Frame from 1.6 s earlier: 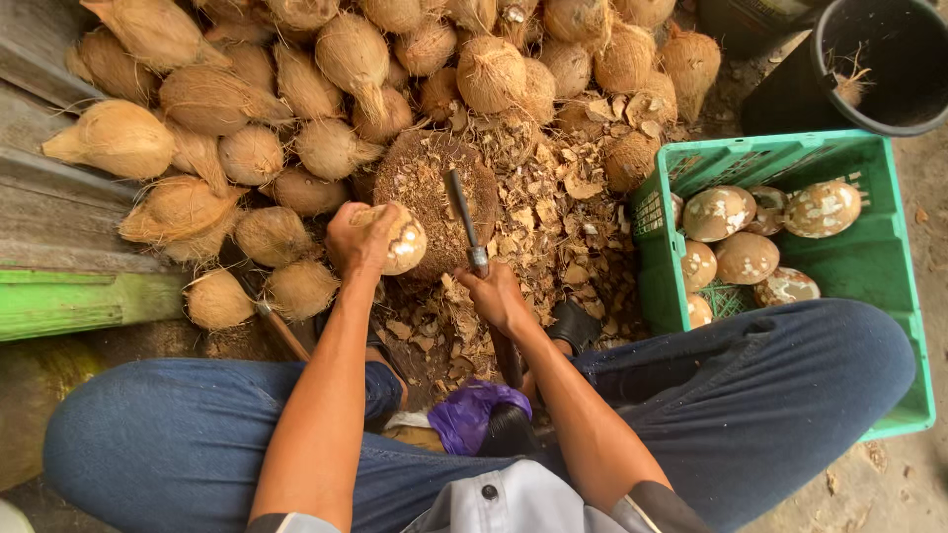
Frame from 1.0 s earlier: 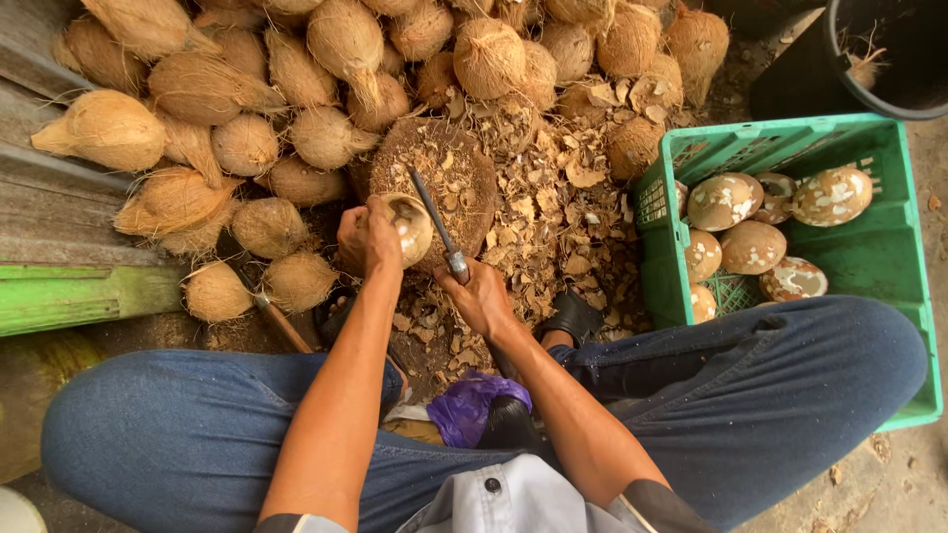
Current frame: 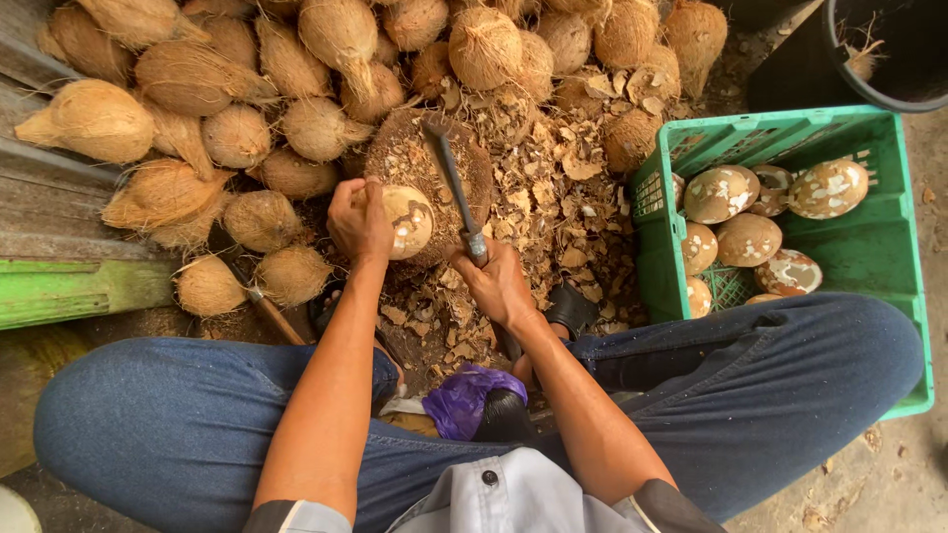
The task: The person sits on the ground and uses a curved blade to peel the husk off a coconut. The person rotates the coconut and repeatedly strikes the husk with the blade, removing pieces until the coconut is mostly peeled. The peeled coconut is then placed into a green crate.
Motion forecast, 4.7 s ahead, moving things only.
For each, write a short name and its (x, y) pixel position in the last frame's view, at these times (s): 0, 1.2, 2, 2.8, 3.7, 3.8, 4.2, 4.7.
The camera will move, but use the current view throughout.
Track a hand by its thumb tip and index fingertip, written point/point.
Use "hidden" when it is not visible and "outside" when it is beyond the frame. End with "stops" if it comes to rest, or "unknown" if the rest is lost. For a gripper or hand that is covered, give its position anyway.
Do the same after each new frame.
curved blade with dark handle: (474, 238) (481, 239) (485, 230) (475, 237) (463, 248) (459, 244) (463, 247) (454, 254)
left hand: (372, 176)/(372, 188) (383, 178)/(387, 187) (387, 180)/(388, 191) (390, 182)/(389, 190) (393, 185)/(376, 199) (387, 192)/(375, 195) (389, 202)/(376, 201) (385, 211)/(370, 205)
right hand: (449, 251)/(463, 272) (451, 242)/(465, 275) (460, 244)/(475, 266) (450, 246)/(468, 276) (445, 260)/(459, 275) (440, 257)/(458, 278) (454, 255)/(449, 270) (442, 273)/(447, 283)

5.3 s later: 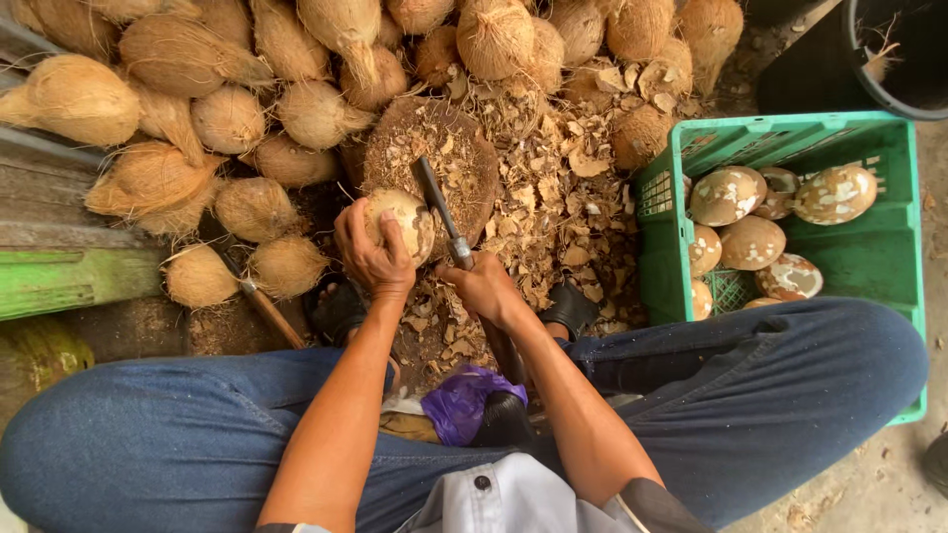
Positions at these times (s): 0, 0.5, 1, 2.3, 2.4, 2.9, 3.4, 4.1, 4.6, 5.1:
curved blade with dark handle: (459, 247) (479, 232) (465, 238) (454, 240) (444, 249) (444, 246) (456, 245) (452, 244) (460, 229) (451, 242)
left hand: (385, 214)/(365, 199) (382, 223)/(360, 204) (407, 221)/(368, 200) (355, 182)/(358, 211) (354, 183)/(358, 212) (359, 196)/(359, 220) (385, 192)/(347, 206) (371, 196)/(361, 206) (366, 192)/(363, 200) (363, 181)/(350, 212)
right hand: (442, 273)/(461, 290) (452, 246)/(468, 268) (444, 267)/(469, 279) (441, 256)/(446, 271) (432, 258)/(438, 273) (443, 264)/(440, 274) (437, 260)/(454, 276) (439, 255)/(451, 276) (445, 249)/(443, 259) (440, 268)/(455, 275)

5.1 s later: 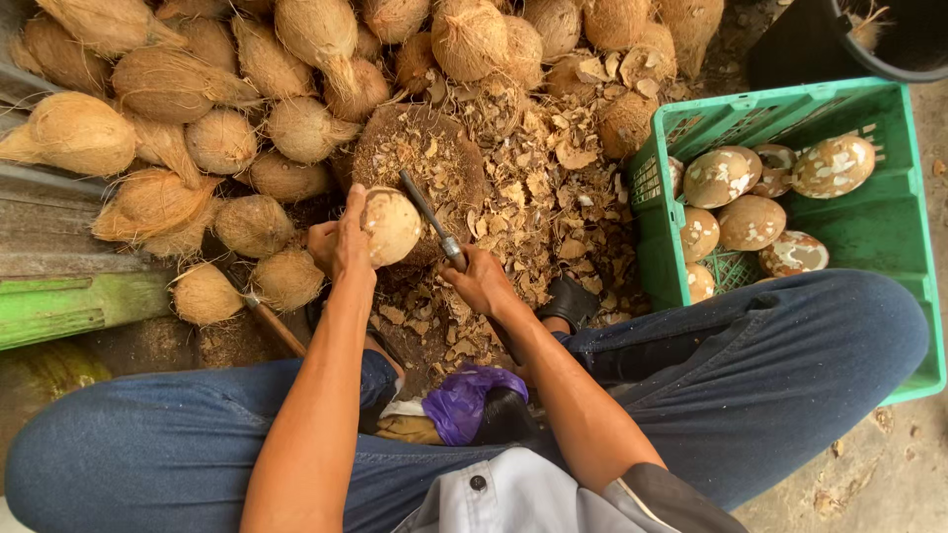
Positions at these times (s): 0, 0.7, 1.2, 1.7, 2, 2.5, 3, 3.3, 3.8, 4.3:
partly peeled coconut: (385, 227) (400, 214) (405, 214) (410, 210) (409, 213) (413, 210) (394, 214) (384, 220) (396, 215) (400, 218)
curved blade with dark handle: (449, 246) (464, 234) (458, 244) (472, 224) (478, 232) (481, 221) (459, 244) (452, 238) (466, 221) (453, 242)
left hand: (356, 192)/(347, 224) (365, 173)/(376, 197) (375, 173)/(384, 181) (379, 173)/(388, 190) (381, 174)/(388, 185) (384, 174)/(389, 189) (359, 169)/(371, 184) (359, 180)/(364, 193) (371, 175)/(380, 187) (374, 182)/(384, 193)
right hand: (439, 272)/(455, 278) (452, 251)/(449, 259) (443, 261)/(454, 284) (452, 243)/(456, 258) (456, 235)/(477, 262) (457, 240)/(466, 259) (441, 265)/(463, 281) (437, 258)/(454, 276) (443, 245)/(457, 267) (440, 250)/(442, 269)

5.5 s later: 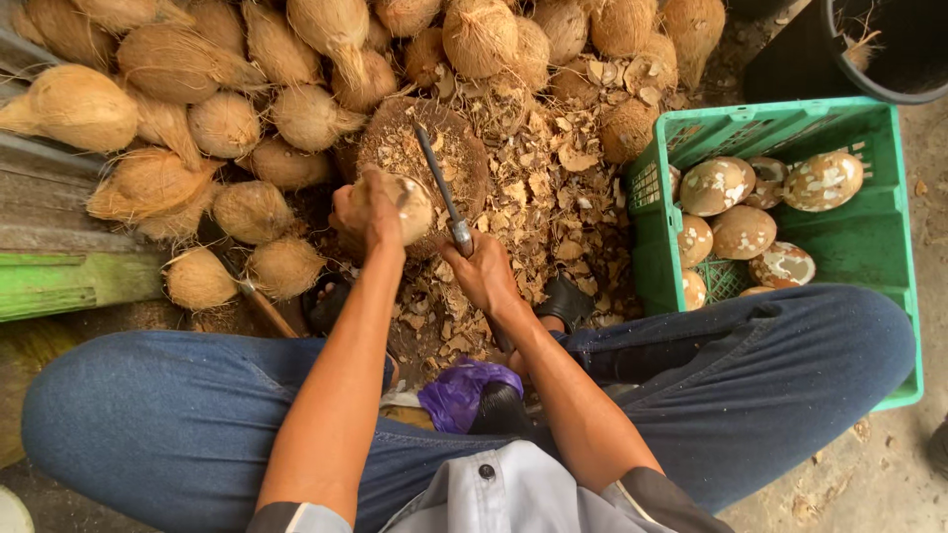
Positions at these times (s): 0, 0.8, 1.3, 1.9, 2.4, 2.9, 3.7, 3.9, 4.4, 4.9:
curved blade with dark handle: (459, 230) (450, 236) (455, 243) (452, 233) (455, 244) (445, 241) (459, 231) (449, 237) (445, 243) (460, 234)
left hand: (370, 163)/(368, 185) (384, 179)/(373, 188) (382, 171)/(372, 183) (367, 175)/(370, 180) (372, 180)/(374, 185) (373, 184)/(368, 183) (365, 184)/(356, 186) (377, 181)/(359, 178) (375, 191)/(364, 184) (370, 193)/(359, 182)
right hand: (443, 246)/(451, 262) (433, 255)/(453, 276) (448, 260)/(456, 275) (434, 248)/(440, 267) (435, 262)/(447, 284) (426, 259)/(446, 280) (445, 249)/(459, 265) (439, 255)/(441, 265) (432, 260)/(440, 277) (435, 252)/(445, 272)

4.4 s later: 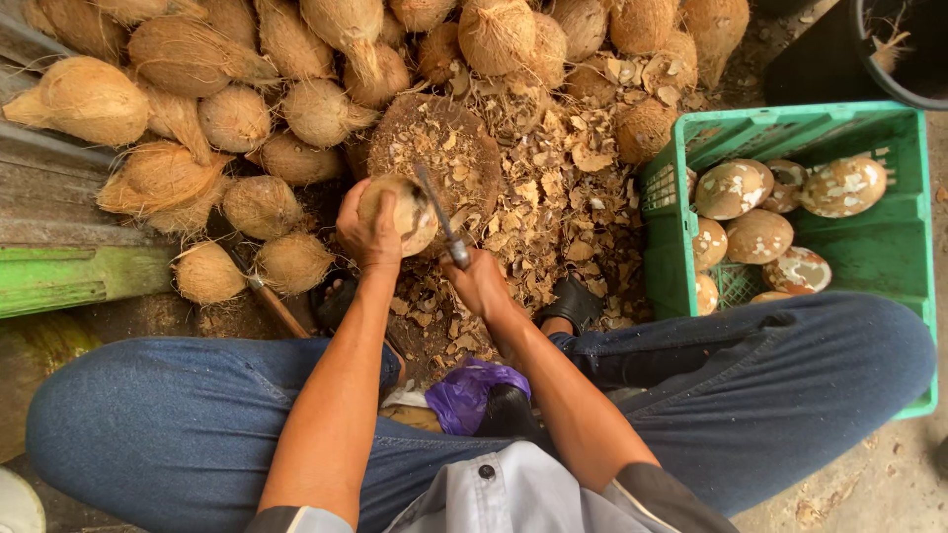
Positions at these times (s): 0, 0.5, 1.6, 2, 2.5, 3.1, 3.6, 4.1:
left hand: (386, 189)/(374, 181) (381, 191)/(369, 179) (375, 190)/(368, 191) (367, 191)/(365, 191) (369, 180)/(366, 186) (362, 180)/(374, 196) (373, 185)/(370, 191) (381, 189)/(373, 189)

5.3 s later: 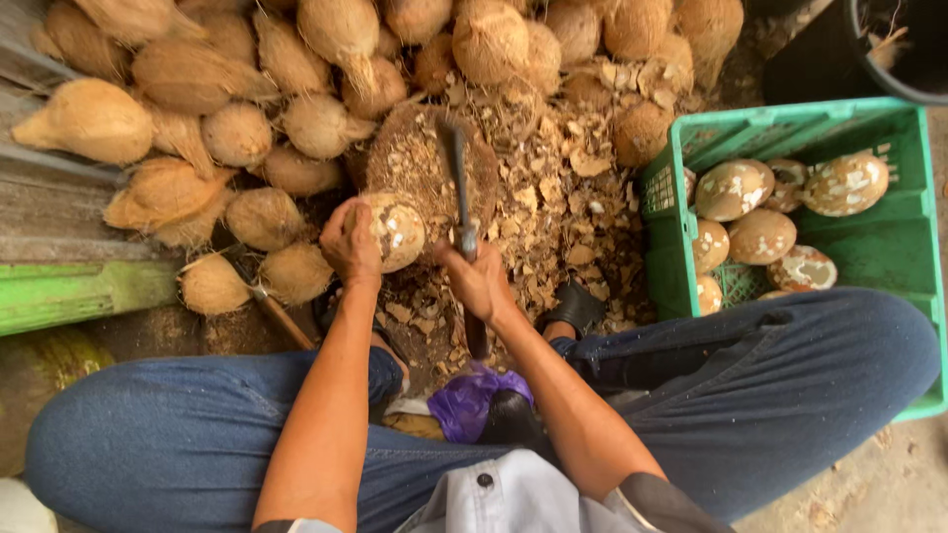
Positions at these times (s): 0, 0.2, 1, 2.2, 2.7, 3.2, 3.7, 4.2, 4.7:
partly peeled coconut: (387, 231) (386, 229) (383, 227) (421, 214) (422, 215) (424, 216) (423, 216) (420, 223) (397, 218)
curved blade with dark handle: (467, 234) (444, 261) (447, 255) (476, 233) (473, 236) (497, 220) (468, 236) (473, 250) (483, 223)
left hand: (360, 205)/(364, 201) (363, 204)/(365, 200) (341, 189)/(338, 232) (398, 169)/(409, 196) (399, 170)/(405, 198) (398, 176)/(407, 203) (400, 176)/(405, 201) (408, 169)/(405, 193) (386, 184)/(372, 179)
right hand: (442, 253)/(453, 274) (429, 282)/(436, 293) (433, 274)/(441, 279) (466, 254)/(469, 269) (457, 250)/(470, 270) (474, 236)/(482, 255) (463, 250)/(467, 273) (452, 261)/(465, 277) (461, 238)/(480, 260)

